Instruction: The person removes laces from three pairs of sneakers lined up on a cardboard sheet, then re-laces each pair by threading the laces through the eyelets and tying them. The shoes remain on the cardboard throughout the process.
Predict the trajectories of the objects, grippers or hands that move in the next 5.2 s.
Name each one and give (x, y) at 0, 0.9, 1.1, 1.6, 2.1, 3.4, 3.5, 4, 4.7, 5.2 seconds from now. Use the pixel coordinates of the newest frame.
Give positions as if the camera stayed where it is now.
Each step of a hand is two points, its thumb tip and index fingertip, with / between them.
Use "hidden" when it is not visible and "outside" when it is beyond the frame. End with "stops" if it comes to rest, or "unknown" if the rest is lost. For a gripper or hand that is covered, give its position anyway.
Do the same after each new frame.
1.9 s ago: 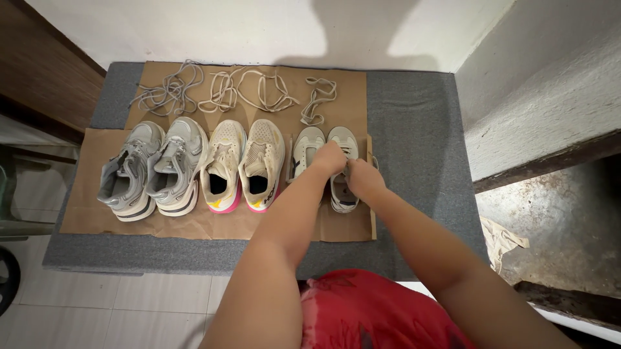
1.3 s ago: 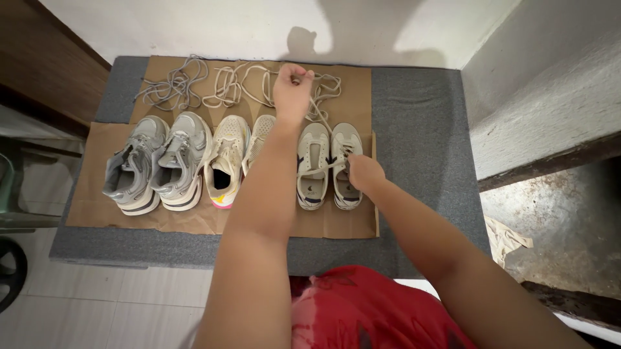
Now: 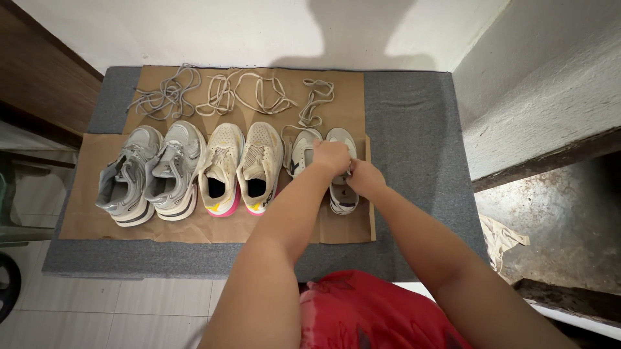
cream flat shoelace: (347, 167) (348, 150) (343, 148) (360, 138) (348, 168) (329, 134) (327, 132) (339, 127) (342, 159) (344, 160)
left hand: (346, 159)/(341, 156) (352, 169)/(345, 154) (348, 166)/(347, 165) (367, 143)/(368, 145) (332, 155)/(331, 152) (320, 86)/(314, 88) (314, 83)/(309, 83) (337, 129)/(333, 116) (330, 180)/(329, 178) (340, 154)/(342, 151)
right hand: (351, 178)/(353, 172) (346, 133)/(348, 134) (338, 126)/(340, 122) (352, 155)/(353, 156) (348, 158)/(348, 155) (346, 169)/(350, 161) (346, 169)/(350, 160) (342, 147)/(341, 150) (347, 161)/(349, 155) (345, 155)/(351, 150)

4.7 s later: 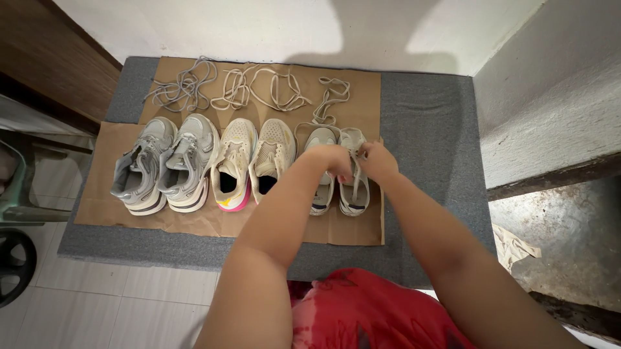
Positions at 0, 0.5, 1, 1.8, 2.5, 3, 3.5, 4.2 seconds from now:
cream flat shoelace: (355, 159) (357, 160) (361, 176) (366, 154) (372, 158) (380, 145) (354, 171) (357, 173)
left hand: (342, 179)/(340, 177) (353, 154)/(355, 151) (362, 164)/(355, 154) (360, 168)/(354, 154) (360, 162)/(364, 157) (373, 169)/(369, 160) (347, 155)/(347, 149) (353, 153)/(350, 145)
right hand: (359, 162)/(362, 155) (359, 155)/(365, 150) (362, 153)/(364, 152) (377, 121)/(379, 119) (373, 164)/(374, 155) (363, 157)/(363, 152) (359, 156)/(358, 153) (358, 155)/(361, 153)

